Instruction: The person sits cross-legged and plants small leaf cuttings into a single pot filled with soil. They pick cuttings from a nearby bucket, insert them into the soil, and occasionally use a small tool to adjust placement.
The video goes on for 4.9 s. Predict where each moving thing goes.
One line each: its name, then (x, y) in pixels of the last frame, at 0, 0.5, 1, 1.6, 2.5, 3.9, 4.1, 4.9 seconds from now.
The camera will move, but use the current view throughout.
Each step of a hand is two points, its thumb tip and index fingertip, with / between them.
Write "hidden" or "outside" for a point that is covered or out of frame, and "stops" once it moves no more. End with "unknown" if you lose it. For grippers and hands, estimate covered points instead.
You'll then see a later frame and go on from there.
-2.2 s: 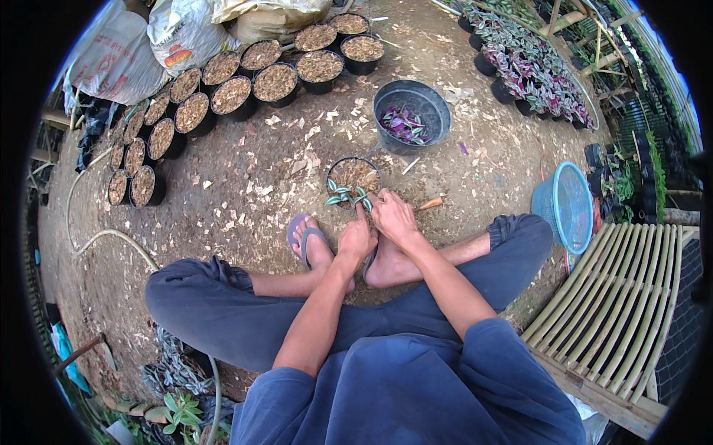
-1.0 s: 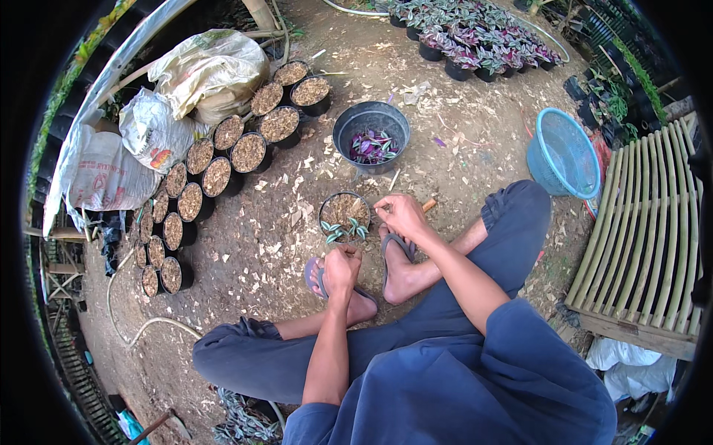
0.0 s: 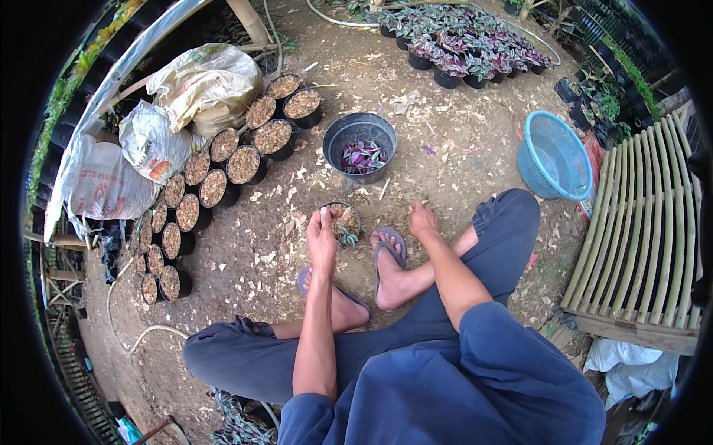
small wooden dibber: (411, 208) (412, 199) (417, 190) (402, 195) (352, 248) stops
left hand: (324, 208)/(336, 211) (320, 209)/(332, 214) (332, 210)/(341, 218) (318, 246)/(313, 246) (350, 254)/(351, 265) stops
right hand: (412, 213)/(413, 206) (412, 203)/(417, 200) (415, 197)/(422, 199) (406, 200)/(409, 197) (358, 250)/(355, 237) (357, 247)/(355, 241) (356, 248)/(353, 239) (355, 247)/(351, 237)

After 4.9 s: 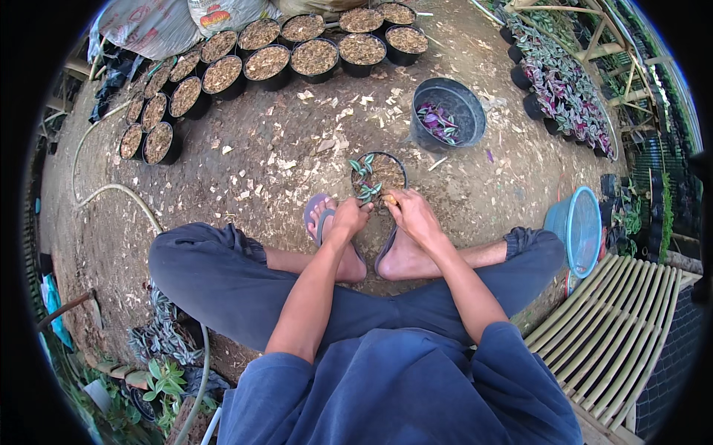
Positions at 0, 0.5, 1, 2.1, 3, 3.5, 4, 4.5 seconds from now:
small wooden dibber: (389, 199) (415, 189) (468, 208) stops
green and purple leaf cutting: hidden hidden hidden hidden (429, 182) (432, 200) (431, 209) (422, 196)
left hand: (372, 205)/(363, 214) (371, 217)/(359, 225) (428, 257)/(423, 242) (427, 256)/(415, 237) (431, 198)/(431, 194) (421, 205)/(425, 207) (418, 216)/(418, 218) (379, 193)/(383, 181)
right hand: (390, 203)/(390, 190) (413, 192)/(414, 186) (469, 194)/(470, 192) (456, 117)/(453, 116) (458, 188)/(462, 178) (433, 211)/(433, 188) (423, 214)/(423, 198) (411, 201)/(416, 195)

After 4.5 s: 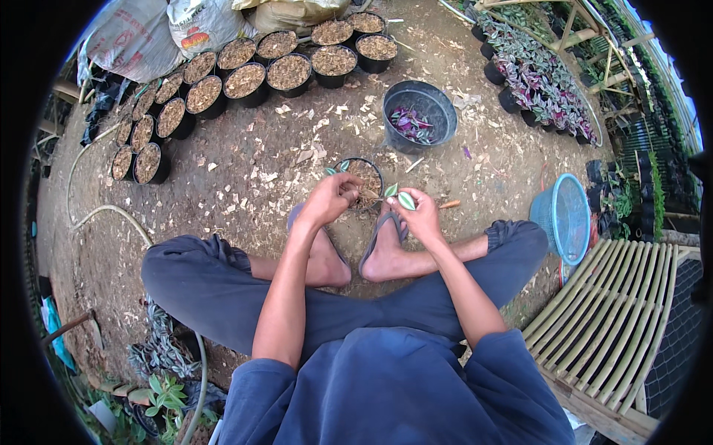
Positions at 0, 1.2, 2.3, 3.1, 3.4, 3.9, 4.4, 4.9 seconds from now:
green and purple leaf cutting: (399, 197) (357, 206) (361, 203) (359, 193) (352, 194) (351, 196) (354, 199) (353, 202)
left hand: (356, 197)/(359, 185) (356, 223)/(350, 204) (359, 219)/(350, 206) (355, 213)/(350, 201) (352, 211)/(346, 194) (350, 202)/(347, 198) (353, 214)/(350, 201) (354, 220)/(349, 203)
right hand: (388, 202)/(393, 196) (363, 207)/(368, 203) (361, 209)/(362, 197) (363, 202)/(367, 196) (357, 204)/(359, 195) (360, 205)/(359, 195) (369, 204)/(369, 195) (366, 207)/(366, 200)

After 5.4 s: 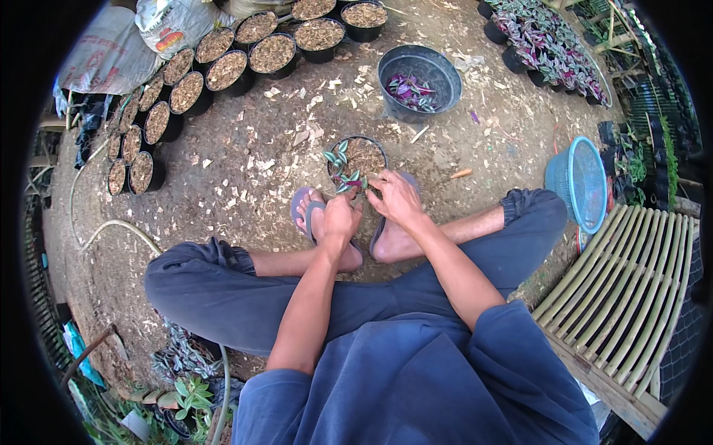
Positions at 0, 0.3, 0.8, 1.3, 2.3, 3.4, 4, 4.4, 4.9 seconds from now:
small wooden dibber: (461, 174) (461, 174) (461, 174) (461, 174) (444, 169) (361, 166) (355, 171) stops
left hand: (361, 202)/(355, 185) (360, 199)/(354, 187) (362, 201)/(352, 184) (348, 182)/(337, 177) (377, 130)/(363, 148) (339, 174)/(332, 176) (346, 171)/(342, 178) stops
right hand: (370, 193)/(370, 180) (369, 196)/(370, 184) (377, 180)/(375, 170) (379, 162)/(379, 156) (445, 173)/(447, 167) (362, 171)/(364, 156) (360, 176)/(360, 162) (358, 175)/(355, 162) (358, 172)/(354, 160)

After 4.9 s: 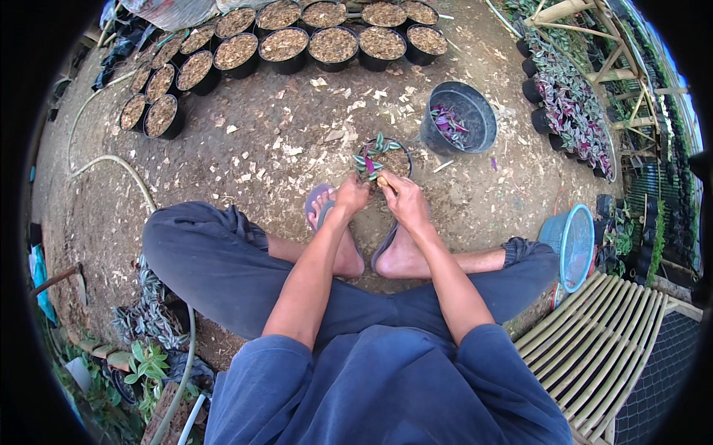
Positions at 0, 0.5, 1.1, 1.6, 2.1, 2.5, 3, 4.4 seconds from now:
small wooden dibber: (382, 181) (384, 182) (384, 180) (384, 181) (396, 177) (457, 186) (459, 216) (459, 216)
left hand: (367, 183)/(362, 184) (366, 182)/(359, 182) (364, 182)/(358, 182) (364, 181)/(355, 181) (358, 192)/(345, 191) (195, 197)/(225, 200) outside (311, 113)/(320, 115)
right hand: (383, 185)/(382, 173) (385, 186)/(385, 172) (383, 185)/(383, 172) (384, 186)/(383, 173) (393, 180)/(398, 167) (446, 193)/(450, 184) (477, 159)/(475, 164) (464, 112)/(461, 107)

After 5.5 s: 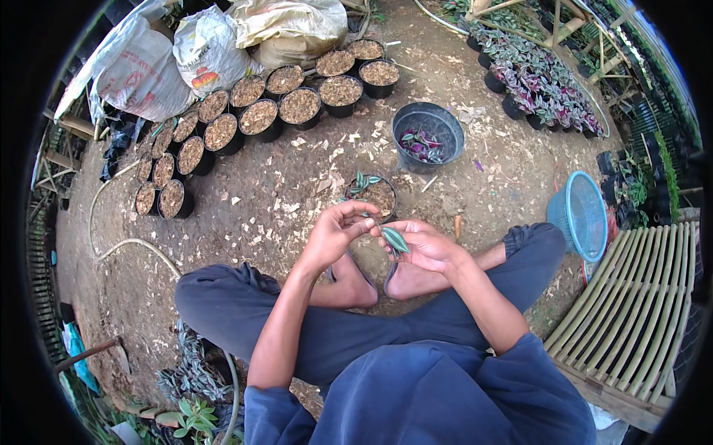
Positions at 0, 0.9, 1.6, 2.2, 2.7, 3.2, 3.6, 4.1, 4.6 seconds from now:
green and purple leaf cutting: (391, 237) (399, 227) (376, 224) (373, 224) (375, 219) (379, 222) (377, 225) stops
left hand: (373, 223)/(378, 212) (371, 224)/(367, 213) (362, 243)/(358, 236) (362, 240)/(357, 236) (365, 235)/(358, 227) (364, 242)/(361, 218) (363, 243)/(359, 220) (363, 242)/(360, 221) (377, 238)/(362, 217)
right hand: (391, 232)/(372, 232) (388, 227)/(387, 217) (384, 224)/(373, 216) (384, 220)/(373, 216) (383, 220)/(373, 207) (383, 225)/(379, 209) (380, 229)/(377, 214) stops

